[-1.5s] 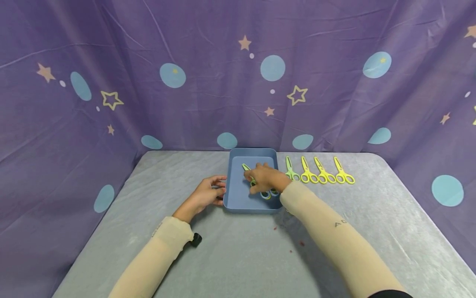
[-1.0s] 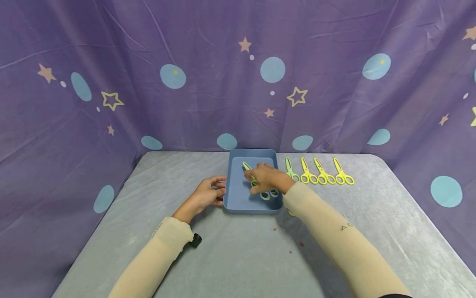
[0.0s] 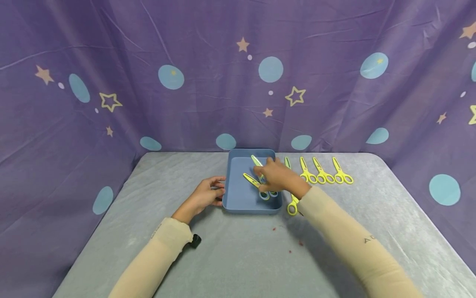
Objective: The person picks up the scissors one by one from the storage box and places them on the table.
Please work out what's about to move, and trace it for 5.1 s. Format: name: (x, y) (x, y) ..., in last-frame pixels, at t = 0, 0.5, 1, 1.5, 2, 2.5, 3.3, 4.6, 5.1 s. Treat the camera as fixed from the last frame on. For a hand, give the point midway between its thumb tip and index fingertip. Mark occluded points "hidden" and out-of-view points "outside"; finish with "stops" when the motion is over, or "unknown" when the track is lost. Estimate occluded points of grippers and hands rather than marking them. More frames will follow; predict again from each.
light green scissors: (263, 169) (275, 179) (277, 178) (277, 176) (284, 171) (294, 170) (305, 181) (316, 199) (316, 200)
right hand: (254, 183) (262, 188) (267, 189) (268, 189) (274, 183) (284, 184) (296, 198) (304, 212) (304, 213)

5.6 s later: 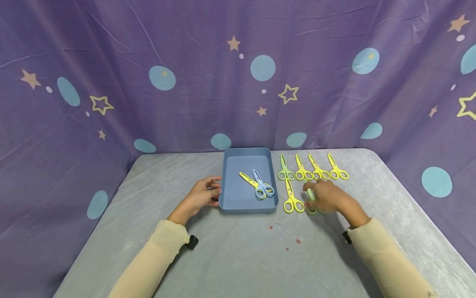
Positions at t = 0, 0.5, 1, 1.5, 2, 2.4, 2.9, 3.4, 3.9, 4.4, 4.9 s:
light blue scissors: (261, 185) (261, 185) (261, 185) (261, 185) (261, 185) (261, 185) (261, 185) (256, 185) (251, 184) stops
right hand: (298, 199) (291, 187) (279, 178) (262, 175) (248, 178) unknown

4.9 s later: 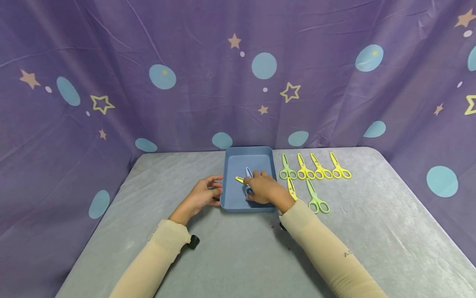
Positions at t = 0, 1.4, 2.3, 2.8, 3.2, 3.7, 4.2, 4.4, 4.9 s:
light blue scissors: (252, 182) (250, 179) (255, 172) (264, 172) (277, 170) (297, 170) (315, 174) (320, 175) (331, 181)
right hand: (239, 191) (239, 194) (242, 187) (253, 190) (266, 188) (285, 187) (302, 190) (307, 192) (319, 199)

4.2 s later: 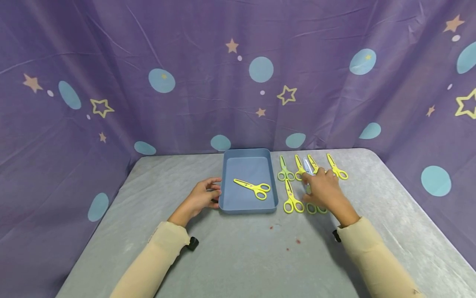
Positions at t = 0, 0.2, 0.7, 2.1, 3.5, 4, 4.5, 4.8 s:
light blue scissors: (312, 175) (317, 176) (328, 182) (331, 198) stops
right hand: (299, 191) (304, 193) (316, 199) (323, 210) (298, 177) (279, 174) (263, 175) (254, 176)

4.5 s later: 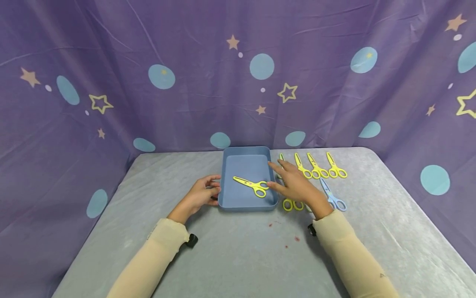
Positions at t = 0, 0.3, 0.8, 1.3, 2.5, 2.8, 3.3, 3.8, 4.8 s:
right hand: (262, 173) (254, 174) (241, 172) (236, 178) (237, 192) (235, 193) (234, 195) (236, 199) (240, 198)

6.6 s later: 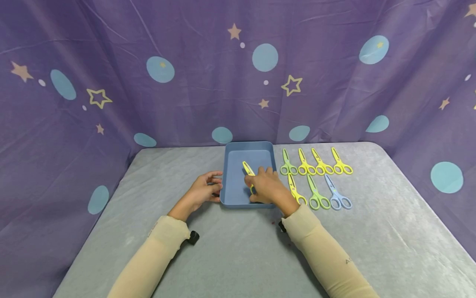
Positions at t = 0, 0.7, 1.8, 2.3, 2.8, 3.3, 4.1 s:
yellow scissors: (253, 176) (255, 174) (289, 168) (307, 168) (328, 173) (347, 182) (356, 190)
right hand: (244, 194) (247, 190) (280, 186) (298, 187) (319, 193) (337, 198) (348, 204)

